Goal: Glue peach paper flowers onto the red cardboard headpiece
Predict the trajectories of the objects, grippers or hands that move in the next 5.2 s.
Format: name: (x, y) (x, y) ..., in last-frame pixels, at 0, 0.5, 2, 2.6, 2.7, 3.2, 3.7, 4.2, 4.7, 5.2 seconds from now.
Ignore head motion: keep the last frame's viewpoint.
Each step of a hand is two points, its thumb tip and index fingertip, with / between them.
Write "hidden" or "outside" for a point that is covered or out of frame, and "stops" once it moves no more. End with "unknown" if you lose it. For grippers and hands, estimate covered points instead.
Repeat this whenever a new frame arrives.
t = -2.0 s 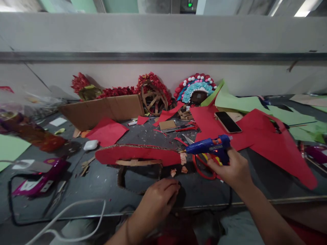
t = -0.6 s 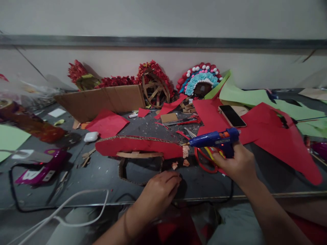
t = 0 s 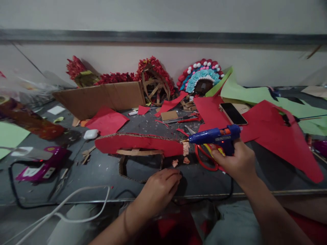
blue hot glue gun: (219, 137) (216, 134) (210, 131) stops
peach paper flower: hidden hidden hidden (175, 172) (175, 171) (199, 145) (188, 140) (183, 141) stops
left hand: (177, 182)/(182, 179) (178, 183)/(182, 179) (179, 182)/(175, 195) (173, 174)/(173, 170) (172, 172)/(175, 169) (165, 167)/(169, 172) (169, 168)/(173, 172) (169, 168)/(174, 173) (169, 169)/(173, 172) (166, 165)/(168, 160)
right hand: (213, 146)/(221, 138) (208, 144)/(218, 137) (178, 189)/(167, 180) (176, 178)/(174, 169) (174, 178)/(171, 168) (198, 151)/(197, 142) (190, 144)/(187, 139) (188, 144)/(183, 142) stops

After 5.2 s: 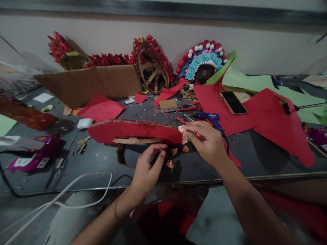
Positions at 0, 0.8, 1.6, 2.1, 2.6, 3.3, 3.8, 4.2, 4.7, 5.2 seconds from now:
blue hot glue gun: (211, 118) (211, 118) (211, 118) (211, 118) (211, 118) (211, 118) (212, 118) (209, 117) (210, 118) (232, 105)
left hand: (165, 153)/(167, 148) (159, 144)/(160, 140) (160, 146)/(161, 141) (161, 147)/(160, 140) (161, 147)/(160, 140) (160, 146)/(159, 140) (160, 146)/(161, 141) (159, 146)/(161, 141) stops
right hand: (187, 132)/(181, 130) (187, 133)/(181, 131) (187, 133)/(180, 130) (187, 133)/(180, 130) (187, 133)/(180, 131) (188, 135)/(182, 130) (213, 122)/(217, 116) (210, 120)/(215, 121) (209, 121)/(214, 123) (216, 121)/(231, 116)

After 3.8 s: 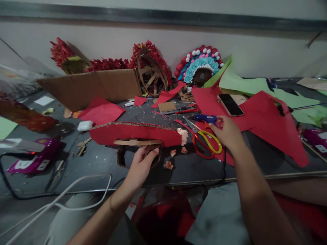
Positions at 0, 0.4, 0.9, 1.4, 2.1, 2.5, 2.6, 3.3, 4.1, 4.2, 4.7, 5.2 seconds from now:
blue hot glue gun: (209, 120) (207, 119) (208, 119) (228, 107) (223, 120) (225, 138) (227, 142) (243, 130) (201, 144) stops
red cardboard headpiece: (136, 136) (136, 136) (136, 136) (136, 136) (135, 136) (143, 143) (142, 142) (140, 129) stops
left hand: (159, 148)/(160, 143) (158, 147)/(160, 143) (157, 147)/(159, 141) (158, 146)/(158, 141) (157, 149)/(155, 148) (153, 147)/(155, 168) (152, 146)/(158, 162) (152, 147)/(157, 141) (159, 162)/(163, 157) (159, 161)/(163, 157) (158, 161)/(163, 159) (157, 160)/(160, 160)
right hand: (210, 124)/(214, 118) (208, 122)/(213, 122) (207, 123)/(212, 125) (213, 122)/(227, 118) (209, 129)/(223, 123) (210, 141)/(223, 135) (210, 142)/(224, 136) (217, 135)/(231, 129) (195, 147)/(207, 141) stops

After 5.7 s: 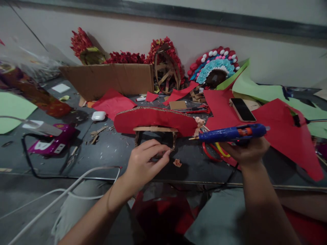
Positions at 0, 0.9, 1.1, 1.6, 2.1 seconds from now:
blue hot glue gun: (234, 134) (248, 111) (246, 111) (244, 113) (229, 117)
left hand: (167, 151)/(169, 153) (110, 139)/(111, 137) (110, 138)/(108, 138) (155, 155)/(155, 151) (170, 148)/(169, 150)
right hand: (216, 140)/(235, 131) (237, 121)/(246, 124) (235, 122)/(245, 126) (240, 120)/(242, 122) (230, 122)/(231, 124)

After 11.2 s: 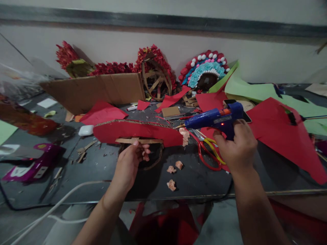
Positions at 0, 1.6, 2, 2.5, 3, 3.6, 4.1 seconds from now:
blue hot glue gun: (219, 119) (235, 120) (218, 126) (218, 126) hidden hidden hidden
peach paper flower: (179, 165) (179, 165) (179, 165) (174, 167) (180, 123) (177, 126) (177, 127)
right hand: (217, 129)/(222, 120) (229, 129)/(237, 124) (205, 147)/(206, 149) (178, 166)/(174, 169) (184, 126)/(179, 122) (182, 128)/(177, 125) (184, 129)/(178, 128)

